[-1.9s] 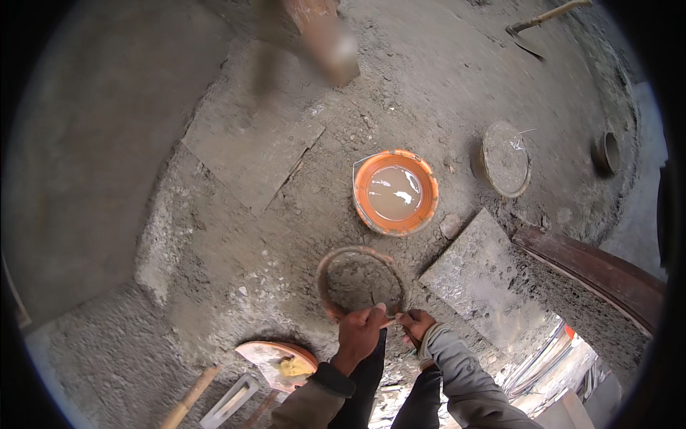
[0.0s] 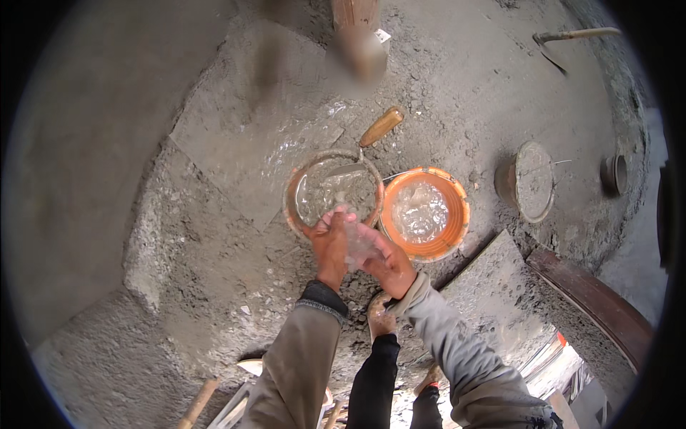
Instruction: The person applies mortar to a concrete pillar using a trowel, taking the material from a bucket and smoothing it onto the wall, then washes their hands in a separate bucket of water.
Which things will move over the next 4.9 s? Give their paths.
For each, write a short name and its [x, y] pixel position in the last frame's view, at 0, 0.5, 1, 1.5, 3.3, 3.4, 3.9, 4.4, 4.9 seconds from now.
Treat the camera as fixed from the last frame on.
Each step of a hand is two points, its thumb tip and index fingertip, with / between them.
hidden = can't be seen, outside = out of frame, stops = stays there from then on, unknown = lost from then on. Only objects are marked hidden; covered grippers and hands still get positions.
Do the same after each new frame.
mortar-coated orange bucket with wire handle: [333, 196] [341, 257] [479, 362] [523, 337] [499, 316] [498, 318] [502, 321] stops
steel trowel with wooden handle: [362, 150] [371, 202] [487, 326] [515, 346] [495, 340] [495, 340] [493, 329] [504, 334] [482, 339]
left hand: [333, 210]/[338, 206] [297, 260]/[300, 286] [468, 369]/[458, 386] [520, 334]/[515, 341] [484, 306]/[478, 300] [484, 307]/[478, 300] [484, 315]/[479, 313] [488, 313]/[484, 311] [491, 311]/[486, 310]
right hand: [376, 245]/[365, 230] [473, 375]/[471, 369] [481, 342]/[492, 330] [510, 366]/[516, 354] [507, 318]/[510, 310] [505, 338]/[509, 329] [493, 330]/[486, 332] [505, 357]/[511, 347] [478, 352]/[474, 346]

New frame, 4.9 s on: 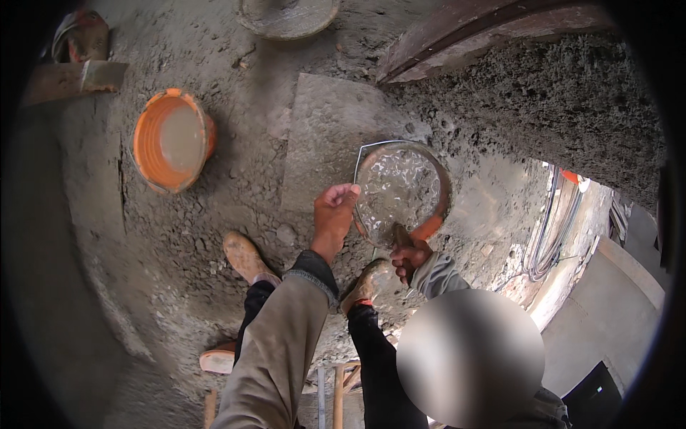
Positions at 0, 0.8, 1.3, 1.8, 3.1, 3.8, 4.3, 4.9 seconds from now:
steel trowel with wooden handle: [398, 231] [424, 197] [409, 233] [425, 211] [412, 227] [416, 207] [442, 197] [427, 212]
right hand: [396, 253]/[391, 247] [445, 225]/[447, 204] [407, 259]/[403, 234] [435, 235]/[429, 223] [420, 254]/[422, 238] [452, 212]/[428, 219] [445, 230]/[442, 211] [425, 242]/[424, 230]

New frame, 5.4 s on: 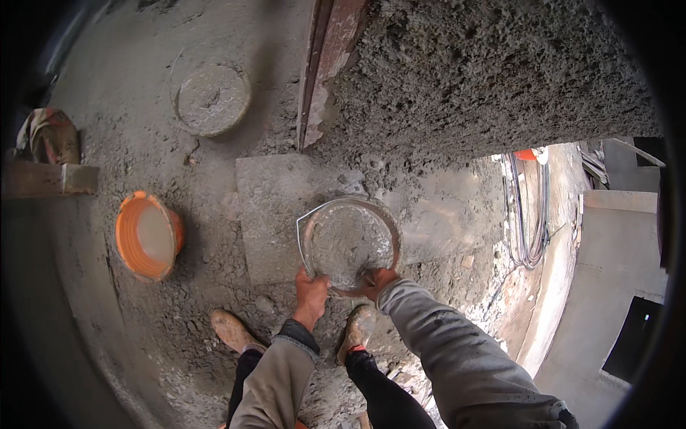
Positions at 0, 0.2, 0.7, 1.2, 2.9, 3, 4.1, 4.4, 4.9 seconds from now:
mortar-coated orange bucket with wire handle: [350, 247] [338, 274] [348, 421] outside [544, 417] [539, 421] outside outside outside
steel trowel with wooden handle: [368, 276] [378, 309] outside hidden [613, 382] [614, 381] hidden hidden outside
left hand: [326, 279]/[321, 264] [319, 311]/[312, 298] outside outside outside outside outside outside outside
right hand: [363, 289]/[368, 279] [381, 328]/[380, 313] outside/[479, 413] unknown

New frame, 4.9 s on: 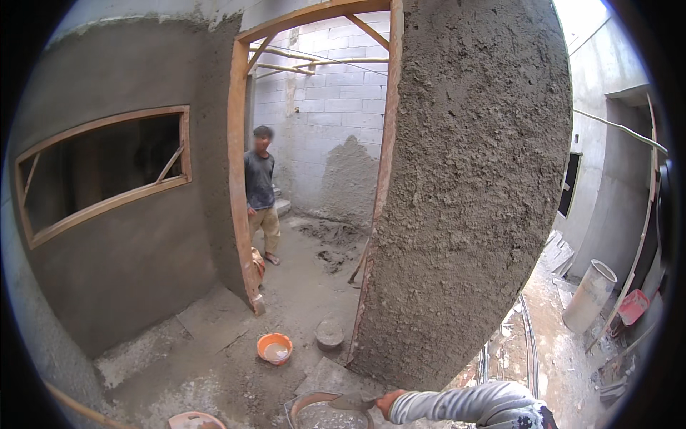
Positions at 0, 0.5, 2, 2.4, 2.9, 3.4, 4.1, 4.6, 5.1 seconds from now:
mortar-coated orange bucket with wire handle: [330, 415] [307, 377] [313, 300] [312, 312] [321, 286] [317, 306] [312, 333] [323, 297] [313, 286]
steel trowel with wooden handle: [362, 403] hidden hidden [295, 296] [510, 167] [395, 242] [307, 326] [510, 164] [427, 161]
left hand: outside [276, 411]/[272, 403] [287, 297]/[291, 302] [287, 303]/[287, 308] [281, 291]/[281, 297] [289, 299]/[295, 297] [284, 323]/[294, 315] [299, 310]/[307, 305] [301, 303]/[309, 302]
right hand: [386, 412]/[383, 405] [341, 419]/[334, 413] [289, 330]/[289, 330] [289, 316]/[288, 304] [476, 156]/[509, 170] [389, 271]/[399, 256] [301, 346]/[298, 333] [478, 162]/[508, 171] [427, 205]/[434, 185]

